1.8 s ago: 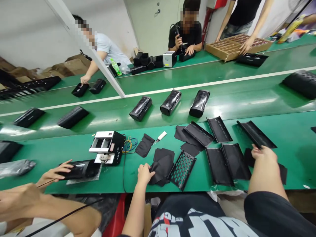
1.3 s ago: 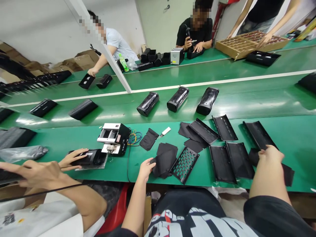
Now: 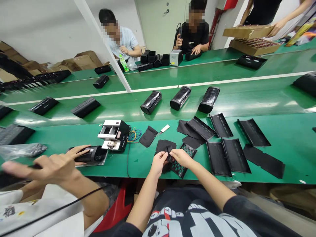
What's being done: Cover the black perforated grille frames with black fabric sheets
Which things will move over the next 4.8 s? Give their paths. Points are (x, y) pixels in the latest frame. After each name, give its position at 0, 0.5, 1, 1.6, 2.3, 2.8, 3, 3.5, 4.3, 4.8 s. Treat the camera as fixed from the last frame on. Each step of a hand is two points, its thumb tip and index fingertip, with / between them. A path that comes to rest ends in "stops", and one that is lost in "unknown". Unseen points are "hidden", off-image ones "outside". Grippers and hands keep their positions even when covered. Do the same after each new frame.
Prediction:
black fabric sheet: (167, 155) (169, 155) (175, 146) (202, 129) (189, 149) (183, 152) (183, 153) (182, 153) (200, 145) (206, 144)
left hand: (168, 154)/(168, 155) (166, 153)/(165, 156) (153, 152)/(153, 154) (153, 153)/(149, 153) (178, 153)/(177, 148) (170, 152)/(170, 145) (170, 152)/(170, 145) (168, 153)/(168, 144) (173, 164)/(172, 158) (172, 163)/(172, 157)
right hand: (170, 154)/(173, 160) (172, 153)/(175, 158) (199, 136)/(197, 139) (214, 130)/(212, 132) (207, 139)/(196, 141) (198, 145)/(191, 143) (197, 147)/(193, 144) (199, 146)/(194, 146) (210, 141)/(209, 140) (213, 136)/(211, 135)

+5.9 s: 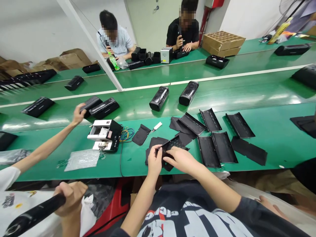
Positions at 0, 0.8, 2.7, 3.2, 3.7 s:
black fabric sheet: (171, 151) (174, 149) (262, 155) (258, 151) (254, 148)
black perforated grille frame: (172, 149) (174, 150) (262, 156) (258, 152) (254, 149)
left hand: (161, 149)/(161, 146) (159, 150)/(156, 143) (148, 151)/(147, 145) (145, 151)/(145, 145) (145, 152)/(144, 147)
right hand: (166, 157)/(166, 157) (190, 142)/(190, 143) (244, 153)/(241, 156) unknown

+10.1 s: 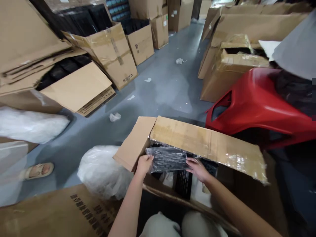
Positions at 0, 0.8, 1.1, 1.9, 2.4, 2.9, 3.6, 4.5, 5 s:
black perforated grille frame: (168, 160) (223, 200) (212, 195) (204, 197) (194, 196) (204, 206) stops
clear plastic bag: (167, 159) (179, 166) (178, 165) hidden hidden hidden hidden hidden hidden
black perforated grille frame: hidden hidden hidden (165, 150) (164, 154) (172, 165) (179, 169) (211, 165) (212, 163)
clear plastic bag: hidden hidden hidden (167, 149) (165, 153) (176, 162) (177, 167) (156, 176) (151, 174)
left hand: (157, 157)/(156, 159) (174, 165)/(174, 165) (171, 161)/(171, 163) (169, 156)/(166, 158) (156, 154)/(157, 151) (158, 162)/(160, 157) (159, 161)/(158, 162) (154, 158)/(152, 165) (154, 155)/(155, 158)
right hand: (187, 160)/(187, 159) (191, 187)/(185, 170) (192, 181)/(187, 180) (196, 162)/(187, 162) (195, 169)/(186, 169) (193, 164)/(184, 164) (191, 168)/(187, 165) (224, 166)/(222, 167) (219, 169)/(220, 167)

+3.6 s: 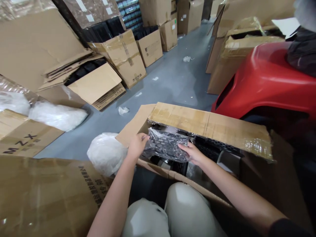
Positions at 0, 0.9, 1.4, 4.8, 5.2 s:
black perforated grille frame: (168, 145) (208, 151) (210, 150) hidden hidden
clear plastic bag: (166, 144) (146, 152) (142, 151) hidden (145, 181)
black perforated grille frame: hidden (153, 135) (153, 135) (158, 143) (159, 146)
clear plastic bag: hidden (153, 133) (153, 133) (157, 143) (158, 148)
right hand: (179, 145)/(177, 144) (221, 152)/(220, 153) (216, 156)/(219, 155) (167, 150)/(163, 151) (172, 148)/(171, 135)

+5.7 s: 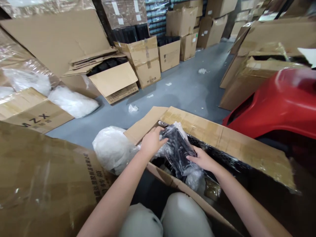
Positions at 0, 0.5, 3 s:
black perforated grille frame: (178, 150) (182, 157) (176, 158)
clear plastic bag: (176, 146) (177, 150) (155, 162)
left hand: (167, 139)/(163, 132) (165, 143)/(166, 140) (162, 147)/(161, 149)
right hand: (187, 156)/(183, 146) (194, 170)/(189, 162) (188, 145)/(186, 144)

